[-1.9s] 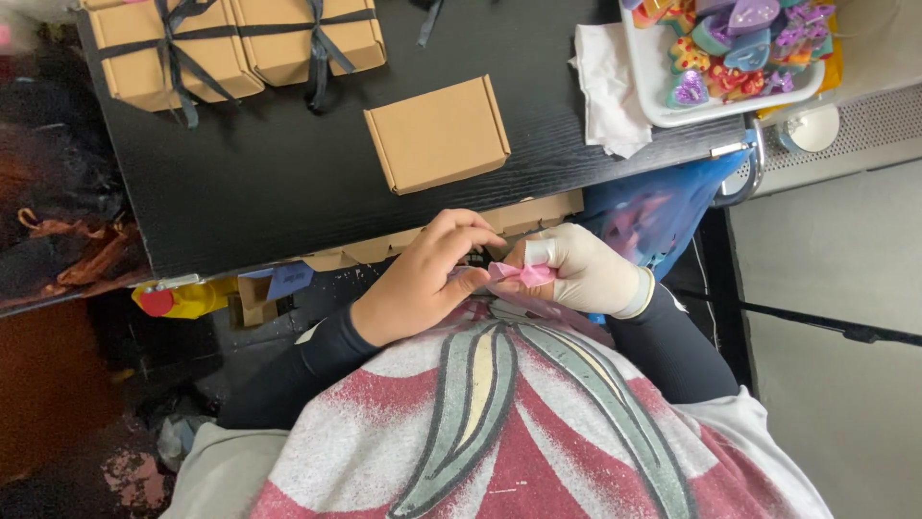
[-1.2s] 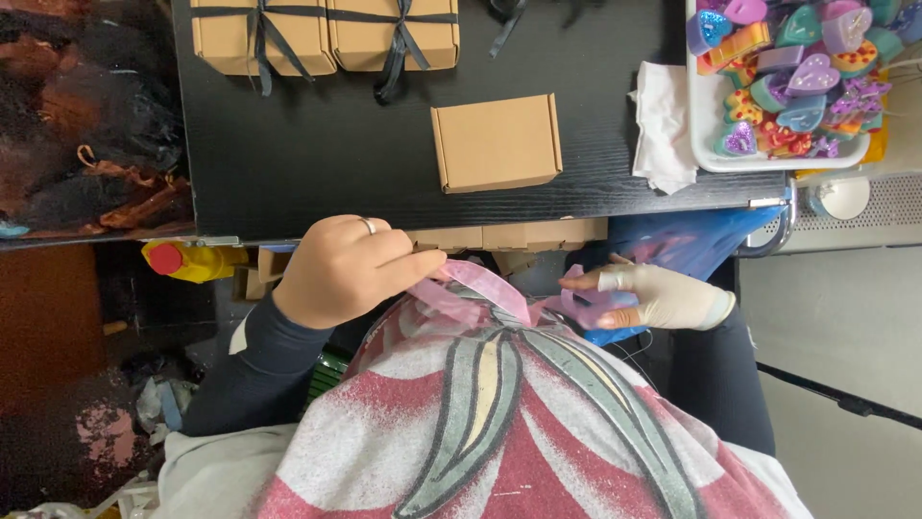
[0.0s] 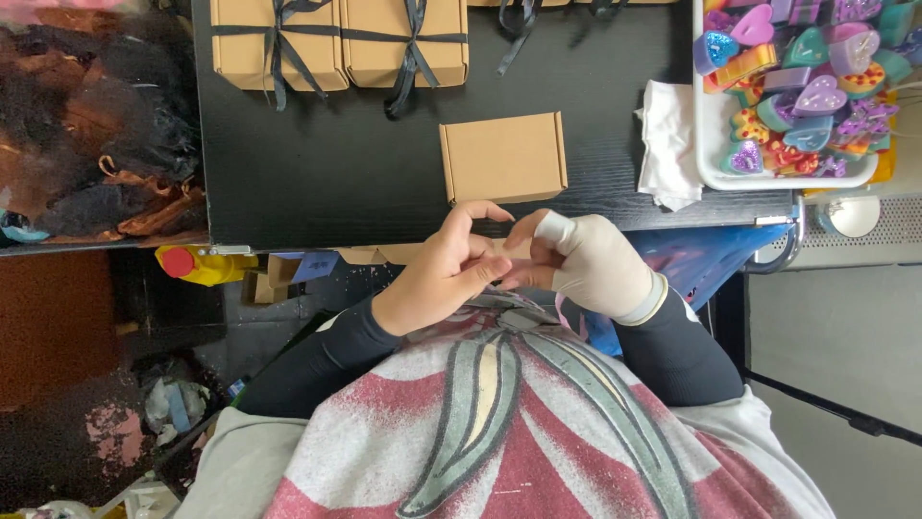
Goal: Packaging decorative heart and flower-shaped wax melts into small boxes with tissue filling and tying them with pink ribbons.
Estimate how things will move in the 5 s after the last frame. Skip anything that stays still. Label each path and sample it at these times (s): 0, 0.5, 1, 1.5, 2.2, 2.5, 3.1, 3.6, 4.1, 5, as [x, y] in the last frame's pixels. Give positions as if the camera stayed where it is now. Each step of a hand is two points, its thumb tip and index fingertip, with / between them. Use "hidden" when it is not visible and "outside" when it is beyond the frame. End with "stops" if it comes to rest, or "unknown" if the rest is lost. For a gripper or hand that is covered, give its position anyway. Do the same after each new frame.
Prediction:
small closed cardboard box: [503, 159] [502, 155] [466, 203] [489, 232] [475, 207] [477, 203] [492, 197] [488, 204] [490, 204] [486, 175]
sheer pink ribbon: [519, 268] [462, 267] [445, 290] [481, 255] [534, 205] [530, 205] [557, 225] [579, 195] [597, 198] [549, 187]
left hand: [506, 264]/[505, 228] [433, 250]/[450, 255] [447, 208]/[450, 192] [469, 225]/[471, 177] [467, 204]/[400, 113] [472, 194]/[413, 69] [542, 295]/[556, 155] [515, 279]/[563, 185] [513, 273]/[551, 198] [536, 200]/[554, 148]
right hand: [512, 288]/[520, 260] [519, 208]/[547, 88] [507, 300]/[580, 157] [533, 221]/[525, 144] [554, 201]/[553, 146] [532, 221]/[531, 159] [552, 174]/[523, 175] [632, 166]/[602, 165] [661, 196]/[673, 136] [464, 309]/[433, 255]

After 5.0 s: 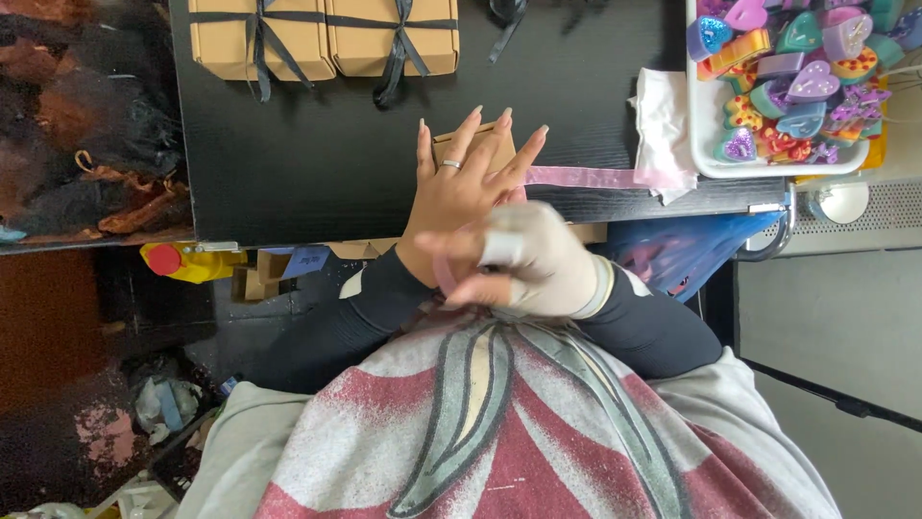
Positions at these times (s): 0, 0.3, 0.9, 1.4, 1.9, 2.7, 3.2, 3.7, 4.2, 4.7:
small closed cardboard box: [477, 166] [490, 180] [510, 198] [524, 209] [533, 212] [590, 198] [632, 142] [501, 219] [477, 210] [480, 195]
sheer pink ribbon: [540, 177] [504, 231] [498, 202] [517, 213] [535, 220] [534, 217] [594, 180] [515, 231] [486, 223] [488, 199]
left hand: [527, 191]/[545, 138] [515, 194]/[511, 122] [478, 204]/[490, 138] [483, 204]/[504, 152] [442, 198]/[468, 159] [442, 254]/[442, 270] [498, 259]/[511, 273] [414, 222]/[445, 187] [448, 217]/[430, 170] [455, 193]/[405, 131]
right hand: [455, 302]/[423, 247] [510, 158]/[531, 112] [534, 185]/[555, 170] [544, 231]/[552, 234] [587, 224]/[566, 247] [631, 205]/[585, 204] [599, 197]/[573, 224] [566, 229]/[549, 237] [532, 226]/[549, 236] [539, 173]/[530, 203]

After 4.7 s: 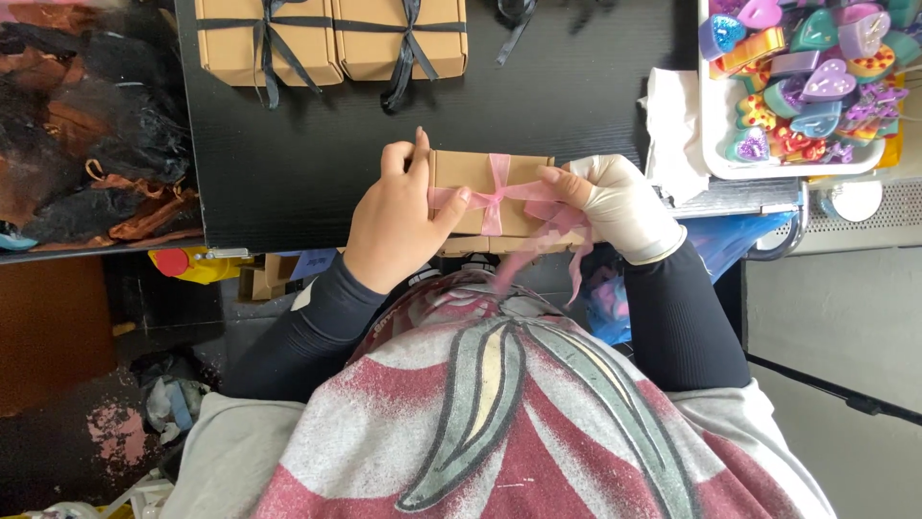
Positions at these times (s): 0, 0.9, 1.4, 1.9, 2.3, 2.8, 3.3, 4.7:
small closed cardboard box: [491, 193] [485, 185] [487, 193] [493, 191] [498, 192] [502, 188] [510, 187] [512, 192]
sheer pink ribbon: [500, 198] [505, 192] [493, 192] [493, 186] [498, 184] [505, 168] [511, 167] [507, 205]
left hand: [466, 191]/[417, 129] [533, 252]/[540, 211] [391, 107]/[389, 94] [507, 209]/[483, 190] [497, 200]/[485, 190] [503, 188]/[488, 191] [513, 187]/[496, 190] [508, 237]/[523, 153]
right hand: [551, 171]/[542, 201] [554, 166]/[538, 200] [550, 162]/[531, 201] [554, 163]/[531, 202] [553, 179]/[572, 191] [509, 227]/[516, 198] [506, 219]/[518, 204] [534, 231]/[573, 198]

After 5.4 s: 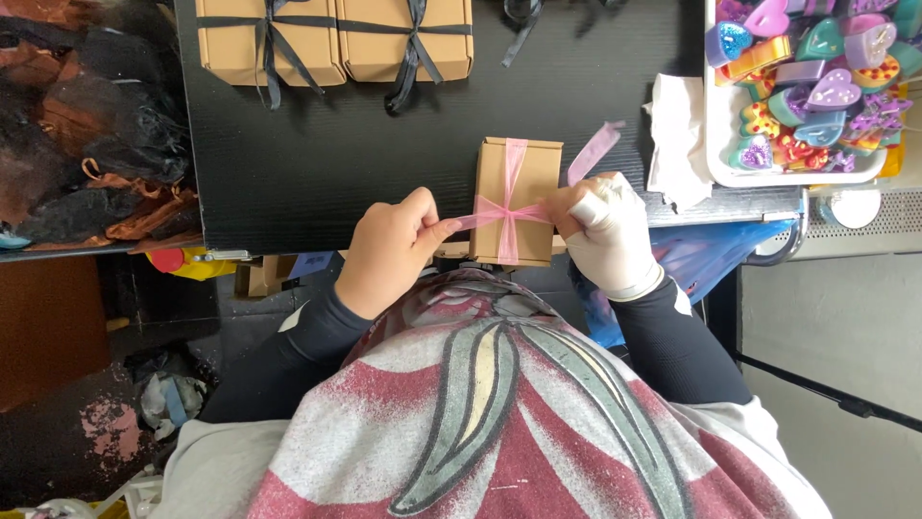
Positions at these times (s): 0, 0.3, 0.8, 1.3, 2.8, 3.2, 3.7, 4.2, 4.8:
small closed cardboard box: [516, 200] [510, 208] [507, 201] [507, 198] [496, 186] [494, 192] [499, 195] [511, 216] [510, 217]
left hand: [460, 226]/[429, 232] [452, 253]/[430, 258] [492, 247]/[519, 239] [497, 217]/[502, 210] [486, 211]/[514, 183] [500, 206]/[504, 195] [495, 205]/[509, 193] [514, 230]/[518, 224] [516, 230]/[505, 185]
right hand: [555, 210]/[561, 209] [539, 217]/[524, 221] [539, 222]/[516, 213] [549, 221]/[533, 213] [497, 264]/[507, 256] [536, 226]/[535, 223] [508, 267]/[517, 262] [526, 223]/[548, 226] [523, 230]/[539, 229]

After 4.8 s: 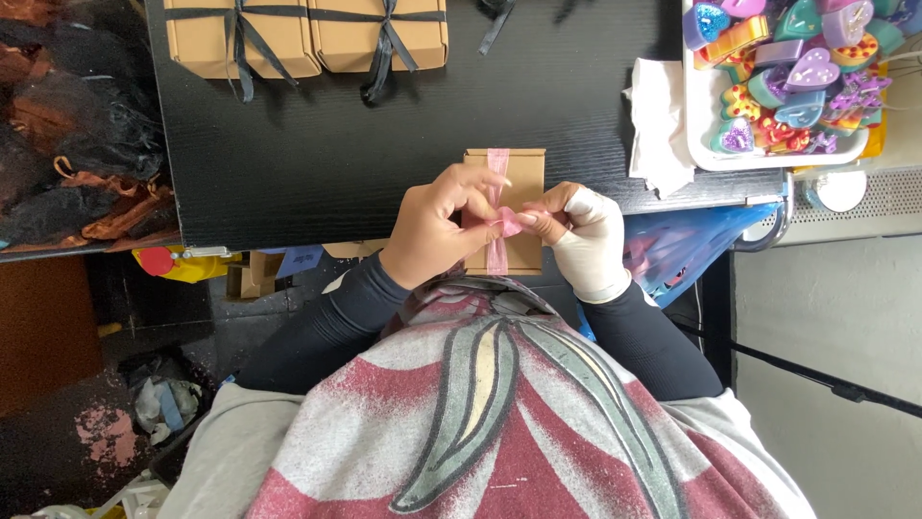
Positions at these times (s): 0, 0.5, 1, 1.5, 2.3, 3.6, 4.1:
small closed cardboard box: [504, 211] [515, 194] [511, 181] [528, 41] [522, 34] stops
sheer pink ribbon: [506, 222] [508, 208] [506, 213] [538, 49] [554, 39] stops
open empty cardboard box: hidden hidden hidden hidden hidden [554, 236] [704, 305]
left hand: [511, 224]/[499, 178] [438, 212]/[404, 184] [480, 248]/[485, 237] [371, 213]/[370, 200] [310, 180]/[311, 171] [352, 189]/[355, 183] [466, 310]/[482, 289]
right hand: [518, 224]/[534, 223] [561, 193]/[570, 198] [484, 264]/[529, 176] [563, 87]/[542, 39] [567, 199]/[572, 191] [543, 272]/[581, 213] [676, 350]/[659, 263]

